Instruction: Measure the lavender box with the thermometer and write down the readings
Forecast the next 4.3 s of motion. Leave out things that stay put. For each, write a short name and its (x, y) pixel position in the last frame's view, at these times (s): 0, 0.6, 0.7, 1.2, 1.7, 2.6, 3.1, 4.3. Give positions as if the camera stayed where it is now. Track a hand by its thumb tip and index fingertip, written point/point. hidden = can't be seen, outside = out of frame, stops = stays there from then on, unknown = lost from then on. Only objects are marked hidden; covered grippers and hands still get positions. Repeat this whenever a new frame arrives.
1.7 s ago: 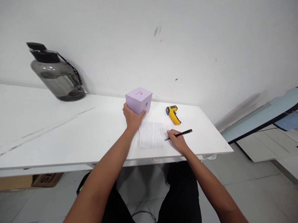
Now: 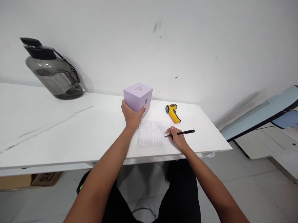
black pen: (180, 133) (179, 133) (179, 133) (180, 133) (179, 136) (159, 128) stops
right hand: (171, 126)/(166, 134) (170, 126)/(166, 134) (170, 126)/(166, 134) (170, 126)/(166, 134) (167, 129)/(166, 129) (169, 132)/(165, 125) stops

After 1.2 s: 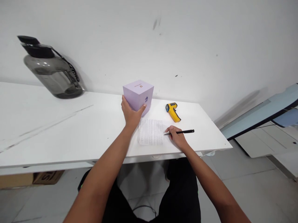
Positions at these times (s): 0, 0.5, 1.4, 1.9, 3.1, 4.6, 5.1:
black pen: (179, 132) (178, 134) (158, 127) stops
yellow infrared thermometer: (173, 111) (173, 111) (173, 111) (173, 111) (173, 111) (175, 103) (162, 107)
right hand: (169, 125)/(165, 133) (166, 127)/(166, 128) (169, 131)/(165, 124) (168, 130)/(165, 124) (170, 128)/(166, 124) (171, 104)/(171, 106) (157, 117)/(159, 114)

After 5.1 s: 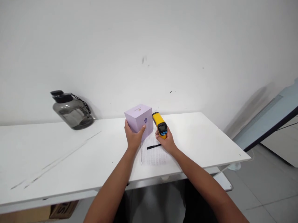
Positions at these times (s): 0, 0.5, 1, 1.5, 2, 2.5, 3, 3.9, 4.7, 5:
yellow infrared thermometer: (160, 124) (155, 127) (156, 127) (156, 128) (156, 126) (163, 122) stops
left hand: (145, 126)/(126, 119) (145, 126)/(129, 119) (145, 126)/(129, 119) (145, 126)/(129, 119) (145, 126)/(129, 118) (145, 126)/(127, 119) (146, 128)/(130, 120) (147, 128)/(132, 121) (146, 127)/(131, 120) (145, 126)/(129, 120)
right hand: (156, 135)/(159, 131) (151, 137)/(154, 136) (151, 137)/(153, 134) (152, 137)/(153, 134) (152, 136)/(155, 133) (158, 130)/(163, 124) (159, 129)/(164, 124) stops

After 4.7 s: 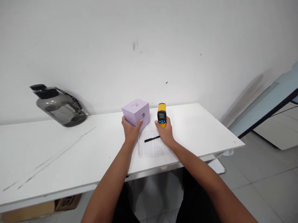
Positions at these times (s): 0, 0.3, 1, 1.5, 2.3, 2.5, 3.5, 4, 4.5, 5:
yellow infrared thermometer: (162, 115) (161, 115) (161, 114) (160, 114) (164, 116) (164, 117) (164, 118) (164, 118) (167, 121) (167, 121)
left hand: (142, 120)/(125, 114) (141, 119)/(124, 114) (139, 118)/(121, 113) (140, 119)/(121, 112) (139, 119)/(121, 112) (140, 119)/(121, 112) (139, 119)/(122, 112) (135, 118)/(121, 112) (134, 121)/(128, 113) (133, 120)/(127, 113)
right hand: (156, 121)/(161, 117) (156, 121)/(162, 116) (156, 121)/(162, 115) (162, 122)/(164, 113) (166, 123)/(168, 117) (166, 124)/(168, 117) (166, 125)/(168, 118) (162, 123)/(163, 116) (151, 128)/(155, 113) (151, 128)/(150, 121)

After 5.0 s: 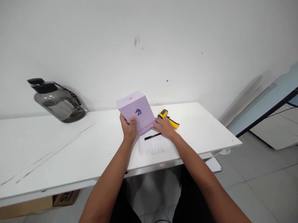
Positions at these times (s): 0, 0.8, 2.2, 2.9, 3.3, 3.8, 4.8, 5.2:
lavender box: (136, 112) (135, 112) (136, 113) (134, 112) (142, 114) (139, 114) (142, 115) (142, 116)
black pen: (154, 136) (154, 136) (151, 136) (173, 154) (175, 139) stops
left hand: (133, 117)/(127, 110) (129, 115)/(125, 111) (136, 116)/(122, 109) (135, 115)/(118, 109) (140, 116)/(124, 108) (138, 117)/(124, 109) (141, 118)/(127, 109) (141, 118)/(128, 109)
right hand: (151, 125)/(150, 118) (151, 125)/(154, 114) (154, 136)/(153, 135) (169, 144)/(169, 141) (164, 137)/(167, 145) stops

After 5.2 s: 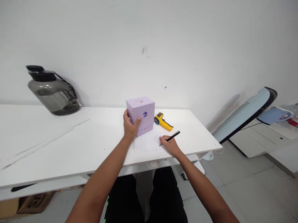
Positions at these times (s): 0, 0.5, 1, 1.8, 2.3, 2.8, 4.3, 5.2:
black pen: (170, 138) (171, 138) (170, 138) (171, 137) (171, 137) (171, 137) (173, 137) (156, 139)
right hand: (159, 137)/(163, 145) (160, 137)/(163, 144) (160, 137)/(163, 145) (161, 136)/(162, 144) (161, 136)/(162, 143) (161, 136)/(162, 143) (165, 131)/(160, 139) (163, 137)/(161, 129)

